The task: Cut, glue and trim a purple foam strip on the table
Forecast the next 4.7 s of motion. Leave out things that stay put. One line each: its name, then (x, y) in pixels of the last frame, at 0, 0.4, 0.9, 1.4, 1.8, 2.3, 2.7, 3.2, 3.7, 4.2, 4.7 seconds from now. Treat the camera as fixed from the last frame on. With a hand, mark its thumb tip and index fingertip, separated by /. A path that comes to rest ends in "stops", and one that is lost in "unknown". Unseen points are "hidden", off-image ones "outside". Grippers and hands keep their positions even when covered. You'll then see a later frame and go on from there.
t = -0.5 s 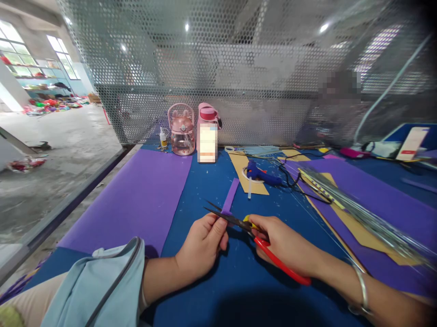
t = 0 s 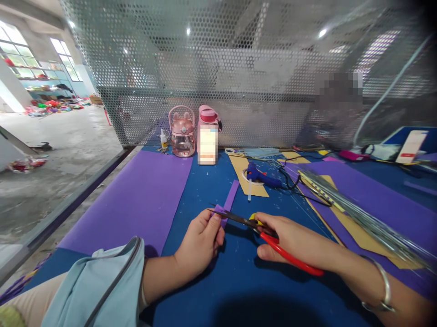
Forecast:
scissors with red and yellow handles: (258, 228) (257, 218) (255, 228) stops
left hand: (224, 210)/(223, 222) (223, 208)/(224, 217) (222, 206)/(221, 218) (229, 214)/(226, 225) (228, 216)/(227, 227) (229, 216)/(227, 230) (225, 212)/(224, 223) (226, 214)/(224, 224) (228, 217)/(227, 229) stops
right hand: (252, 251)/(263, 238) (252, 237)/(263, 235) (248, 247)/(261, 241) (248, 250)/(258, 242) (244, 249)/(257, 244) (248, 247)/(260, 245) (250, 253)/(258, 239) (248, 258)/(253, 241) (249, 263)/(255, 244) (246, 247)/(257, 244) (254, 247)/(257, 242)

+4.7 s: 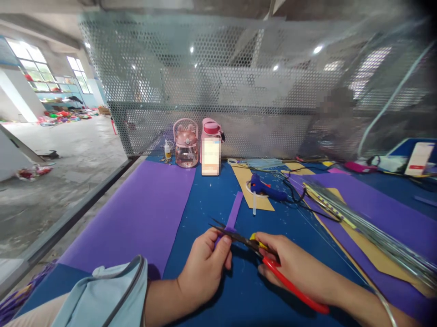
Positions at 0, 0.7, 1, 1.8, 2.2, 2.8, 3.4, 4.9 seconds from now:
scissors with red and yellow handles: (260, 250) (268, 238) (272, 227) (250, 222) (262, 225) (266, 228) (262, 232) (256, 247)
long purple foam strip: (225, 233) (212, 222) (215, 225) (222, 229) (218, 228) (222, 235) (219, 227) (221, 226)
left hand: (231, 234)/(232, 249) (220, 221)/(221, 233) (222, 222)/(222, 225) (233, 229)/(232, 238) (227, 227)/(226, 233) (227, 224)/(225, 250) (224, 225)/(227, 232) (229, 224)/(222, 240)
right hand: (261, 269)/(264, 263) (269, 268)/(276, 250) (261, 246)/(267, 239) (248, 229)/(244, 241) (256, 242)/(255, 240) (258, 239)/(256, 239) (255, 244)/(263, 250) (254, 261)/(267, 257)

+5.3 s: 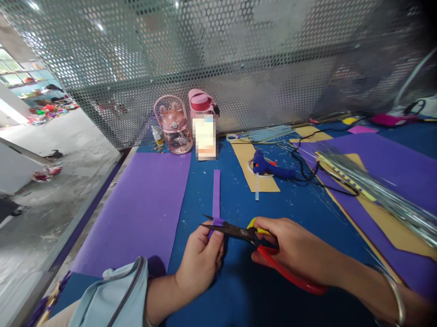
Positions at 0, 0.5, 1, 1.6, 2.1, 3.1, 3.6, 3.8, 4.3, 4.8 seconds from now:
left hand: (225, 226)/(220, 237) (226, 227)/(221, 239) (227, 227)/(222, 240) (227, 228)/(222, 239) (225, 226)/(226, 237) (226, 228)/(224, 247) (226, 229)/(225, 249) stops
right hand: (254, 254)/(267, 247) (266, 247)/(269, 248) (270, 243)/(271, 247) (274, 244)/(271, 246) (271, 242)/(271, 246) (253, 268)/(266, 246) (255, 271)/(268, 247) (255, 273)/(266, 246) (261, 289)/(256, 244) (258, 290)/(257, 246)

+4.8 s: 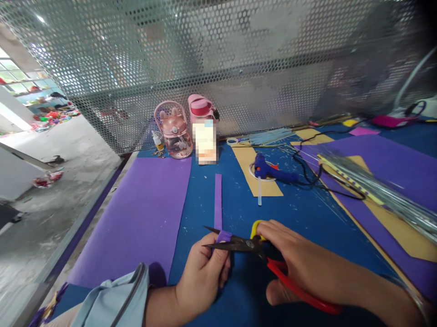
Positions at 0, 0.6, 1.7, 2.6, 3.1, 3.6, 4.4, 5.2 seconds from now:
left hand: (229, 239)/(226, 260) (231, 241)/(228, 263) (229, 239)/(227, 263) (231, 239)/(236, 256) (234, 241)/(236, 259) (236, 242)/(236, 262) (239, 244)/(237, 266) (237, 242)/(235, 266)
right hand: (264, 303)/(261, 254) (261, 300)/(258, 252) (274, 259)/(268, 258) (258, 295)/(257, 247) (260, 298)/(257, 249) (260, 297)/(262, 254) (278, 259)/(268, 257) (283, 259)/(273, 256)

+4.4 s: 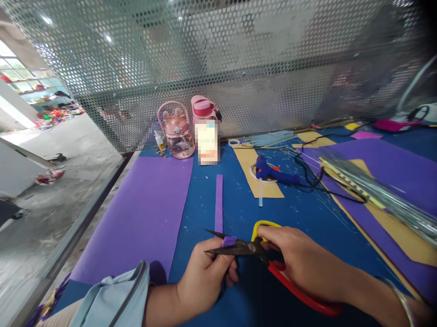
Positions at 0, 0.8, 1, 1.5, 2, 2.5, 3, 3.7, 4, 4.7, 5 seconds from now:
scissors with red and yellow handles: (261, 250) (263, 251) (262, 248) (255, 239) (254, 239) (256, 241) (255, 247) (266, 243) (265, 238) (268, 244) (266, 246)
long purple foam strip: (229, 242) (229, 241) (229, 240) (226, 236) (225, 236) (225, 237) (225, 258) (229, 253) (230, 254) (228, 267) (225, 265)
left hand: (240, 244)/(237, 266) (238, 242)/(236, 266) (237, 243)/(236, 261) (239, 247)/(232, 252) (241, 249)/(231, 254) (244, 245)/(236, 252) (250, 279)/(262, 290) (242, 263)/(245, 260) (244, 273)/(253, 252) (239, 246)/(239, 257) (232, 240)/(234, 260)
right hand: (279, 260)/(268, 258) (284, 261)/(274, 257) (284, 260)/(272, 255) (273, 248)/(264, 245) (271, 248)/(265, 247) (267, 248)/(266, 249) (269, 255)/(267, 255) (284, 265)/(271, 257) (281, 262)/(267, 253) (274, 268)/(274, 260) (261, 284)/(265, 253)

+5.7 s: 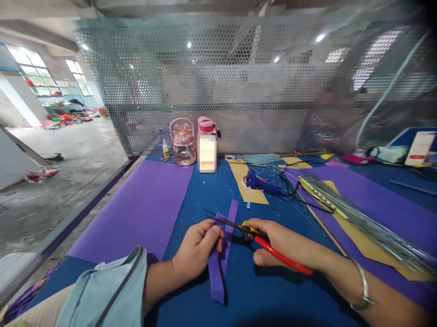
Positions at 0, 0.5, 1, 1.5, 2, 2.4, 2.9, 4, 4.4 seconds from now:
scissors with red and yellow handles: (252, 233) (253, 236) (252, 237) (249, 239) (250, 239) (251, 240) (284, 210) (254, 221) (262, 221)
long purple foam strip: (215, 245) (214, 245) (216, 251) (217, 253) (217, 254) (217, 254) (220, 248) (228, 242) (236, 247)
left hand: (223, 224)/(223, 238) (217, 221)/(219, 241) (221, 225)/(223, 245) (222, 229)/(224, 252) (223, 229)/(225, 254) (223, 229)/(225, 255) (229, 230)/(231, 243) (239, 245)/(239, 246) (238, 251)/(247, 260)
right hand: (249, 262)/(250, 242) (252, 268)/(250, 246) (248, 270)/(250, 244) (245, 271)/(251, 248) (261, 256)/(260, 249) (264, 256)/(259, 250) (279, 227)/(280, 223) (240, 233)/(247, 233) (246, 233)/(248, 229)

